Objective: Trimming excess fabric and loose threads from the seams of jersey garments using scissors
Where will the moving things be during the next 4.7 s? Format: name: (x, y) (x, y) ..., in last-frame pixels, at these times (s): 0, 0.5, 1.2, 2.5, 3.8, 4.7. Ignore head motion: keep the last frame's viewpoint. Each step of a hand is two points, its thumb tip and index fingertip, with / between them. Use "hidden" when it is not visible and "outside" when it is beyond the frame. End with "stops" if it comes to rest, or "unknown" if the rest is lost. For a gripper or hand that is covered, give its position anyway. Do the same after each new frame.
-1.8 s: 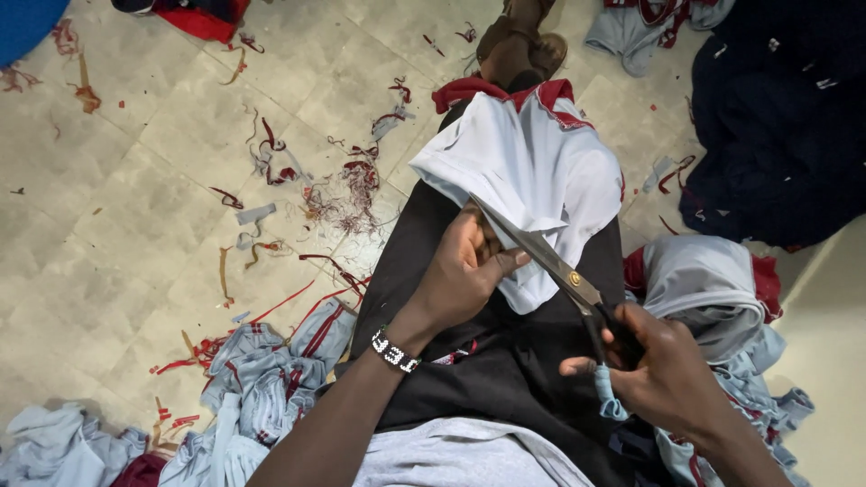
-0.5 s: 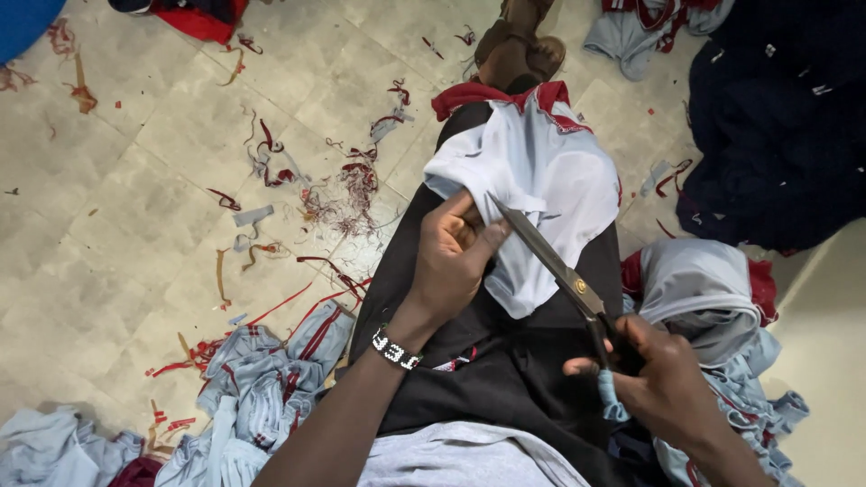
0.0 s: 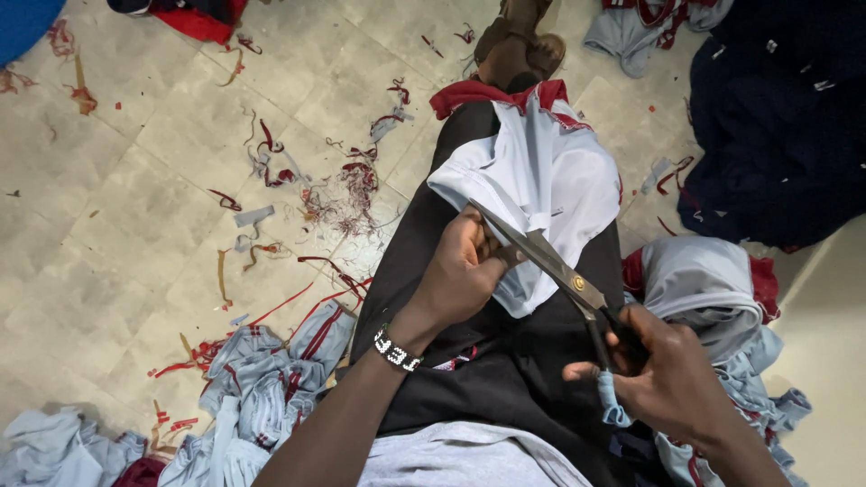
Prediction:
large tailor scissors with blue-wrapped handle: (578, 283) (581, 281) (577, 292) (570, 276) (532, 205) (503, 253)
left hand: (520, 256)/(498, 245) (520, 252)/(517, 229) (507, 244)/(505, 210) (512, 259)/(507, 200) (456, 157)/(480, 151) (429, 178)/(436, 168)
right hand: (567, 380)/(616, 361) (577, 371)/(613, 363) (568, 380)/(614, 366) (569, 376)/(612, 363) (516, 300)/(547, 286) (554, 320)/(562, 293)

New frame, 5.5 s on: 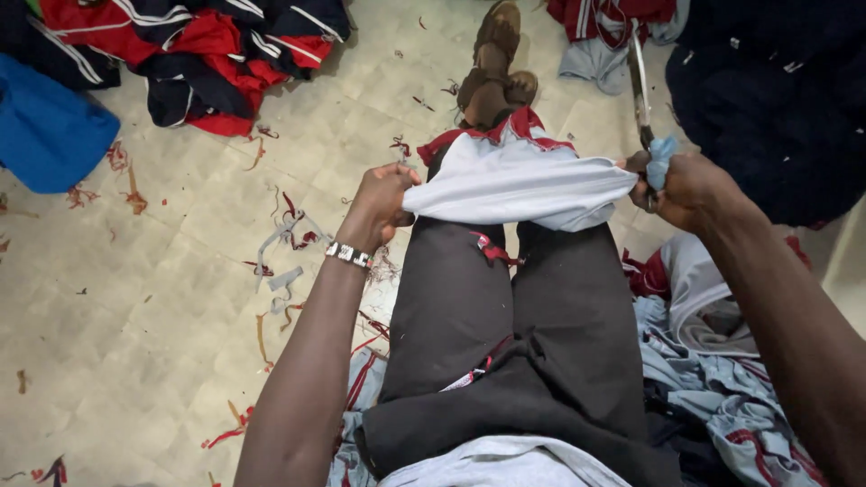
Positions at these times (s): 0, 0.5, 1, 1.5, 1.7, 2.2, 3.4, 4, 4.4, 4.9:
large tailor scissors with blue-wrapped handle: (644, 115) (735, 209) (759, 188) (479, 145) (495, 143) (495, 140) (548, 304) (561, 295) (533, 270) (484, 158)
white jersey with red sleeves and collar: (521, 183) (570, 245) (543, 211) (562, 197) (554, 192) (561, 200) (566, 223) (587, 216) (589, 214) (554, 213)
left hand: (409, 184)/(417, 185) (423, 179)/(459, 137) (403, 199)/(397, 187) (416, 209)/(422, 203) (431, 198)/(413, 191) (415, 192)/(407, 194) (478, 209)/(485, 207) (489, 204)/(499, 196) (483, 196)/(489, 195) (387, 241)/(385, 242)
right hand: (634, 160)/(632, 164) (719, 286)/(731, 275) (733, 259)/(759, 246) (470, 224)/(495, 209) (478, 219)/(501, 209) (486, 216)/(495, 208) (593, 361)/(589, 390) (598, 351)/(599, 390) (542, 336)/(546, 358) (471, 230)/(495, 229)

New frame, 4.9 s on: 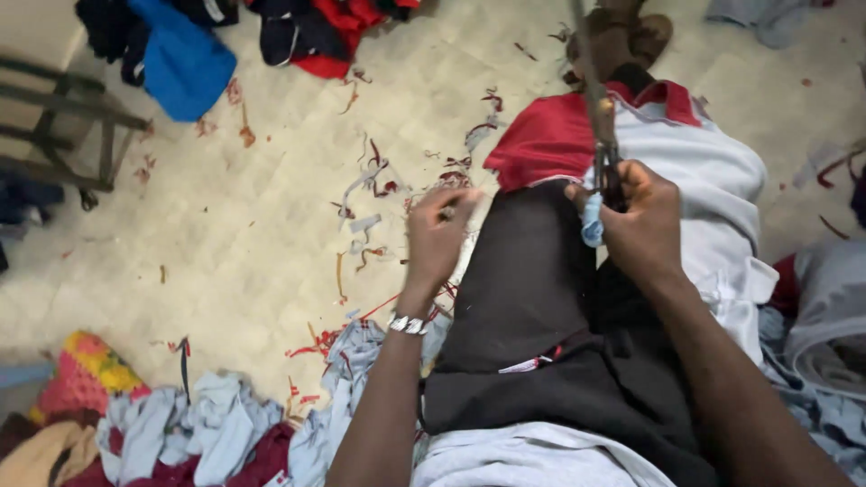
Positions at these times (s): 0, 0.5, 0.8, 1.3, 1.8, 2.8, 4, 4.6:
large tailor scissors with blue-wrapped handle: (604, 111) (650, 108) (619, 100) (643, 98) (605, 137) (658, 261) (622, 246) (609, 241)
white jersey with red sleeves and collar: (679, 183) (690, 169) (719, 200) (717, 199) (701, 194) (708, 206) (698, 203) (693, 210)
left hand: (479, 193)/(476, 195) (558, 87)/(567, 82) (557, 128)/(567, 93) (547, 138)/(546, 93) (575, 174)/(584, 151) (583, 144)/(588, 154) (502, 144)/(504, 126) (550, 135)/(553, 142)
right hand: (573, 193)/(601, 194) (586, 185)/(617, 190) (576, 171)/(595, 182) (600, 183)/(620, 189) (593, 202)/(602, 214) (700, 333)/(718, 372) (649, 312)/(634, 341) (629, 294)/(616, 323)

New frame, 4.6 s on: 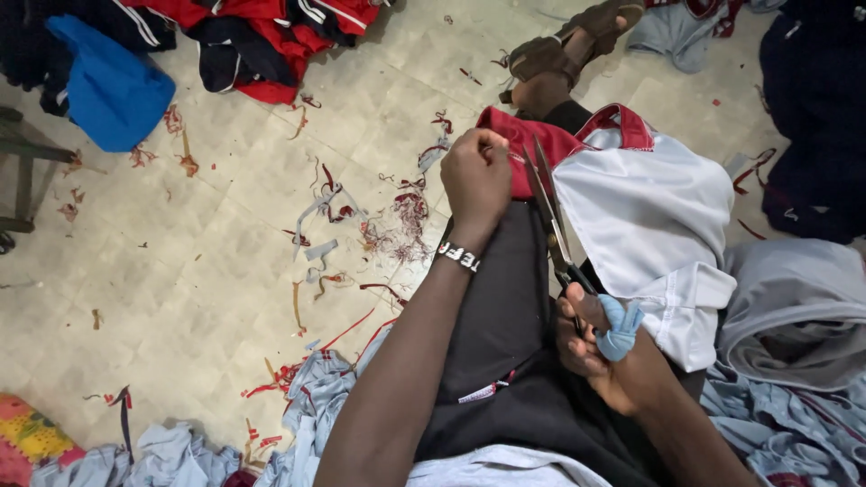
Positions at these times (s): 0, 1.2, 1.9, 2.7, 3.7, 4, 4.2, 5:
large tailor scissors with blue-wrapped handle: (558, 242) (549, 238) (536, 249) (545, 233) (540, 252) (525, 232) (541, 233) (538, 254)
left hand: (497, 145)/(501, 151) (496, 151)/(493, 147) (483, 147)/(485, 148) (478, 152)/(486, 156) (485, 156)/(492, 157) (482, 154)/(490, 158) (481, 168)/(487, 157) (482, 162)/(487, 161)
right hand: (579, 291)/(569, 320) (570, 284)/(563, 313) (562, 296)/(559, 325) (564, 276)/(555, 308) (577, 298)/(562, 330) (541, 277)/(545, 311) (561, 294)/(559, 314) (577, 303)/(561, 336)

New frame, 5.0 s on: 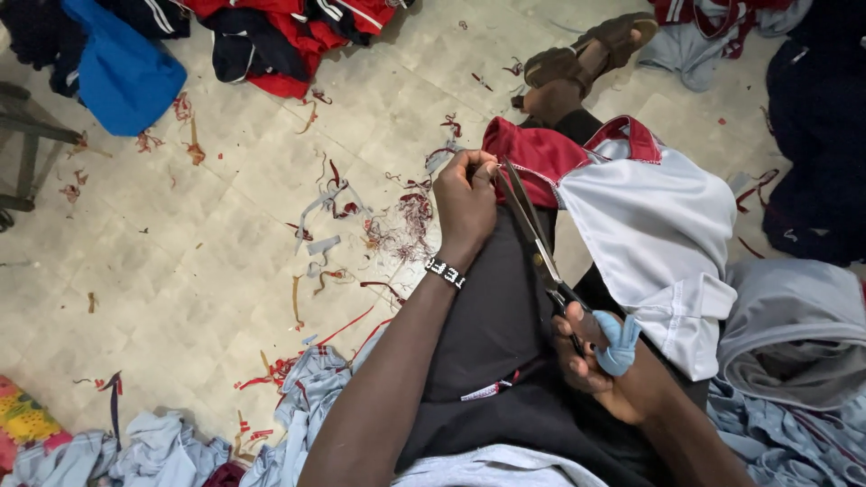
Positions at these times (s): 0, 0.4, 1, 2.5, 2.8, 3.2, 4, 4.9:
large tailor scissors with blue-wrapped handle: (543, 258) (532, 245) (540, 262) (541, 238) (533, 261) (533, 258) (534, 246) (524, 245)
left hand: (490, 167)/(495, 165) (488, 170)/(496, 169) (487, 166)/(494, 166) (479, 180)/(485, 175) (474, 168)/(479, 169) (476, 172)/(481, 172) (480, 171)/(487, 167) (471, 171)/(481, 164)
right hand: (580, 308)/(563, 340) (570, 287)/(556, 316) (582, 308)/(562, 338) (567, 285)/(553, 316) (571, 306)/(558, 338) (576, 300)/(560, 333) (589, 288)/(573, 316) (550, 299)/(547, 325)

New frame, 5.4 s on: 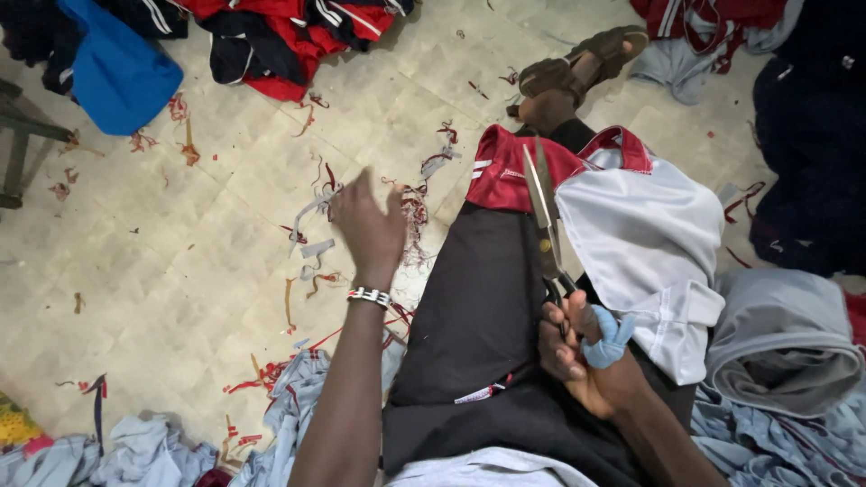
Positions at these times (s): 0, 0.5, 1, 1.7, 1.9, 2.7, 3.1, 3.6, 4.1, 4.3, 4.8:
large tailor scissors with blue-wrapped handle: (548, 246) (551, 250) (549, 249) (549, 249) (544, 247) (548, 271) (556, 266) (548, 276) (560, 261) (568, 256) (563, 245)
left hand: (399, 189)/(375, 176) (486, 182)/(493, 178) (484, 181)/(495, 180) (481, 175)/(490, 178) (496, 186)/(505, 158) (488, 185)/(493, 186) (507, 186)/(512, 179) (505, 174)/(511, 175) (440, 175)/(447, 174) (409, 185)/(414, 200) (490, 186)/(480, 184)
right hand: (582, 296)/(560, 326) (585, 297)/(560, 326) (583, 294)/(559, 326) (580, 291)/(558, 323) (575, 290)/(556, 323) (584, 321)/(567, 353) (591, 317)/(572, 349) (584, 325)/(566, 356) (582, 320)/(563, 345) (589, 311)/(569, 339) (564, 306)/(558, 330)

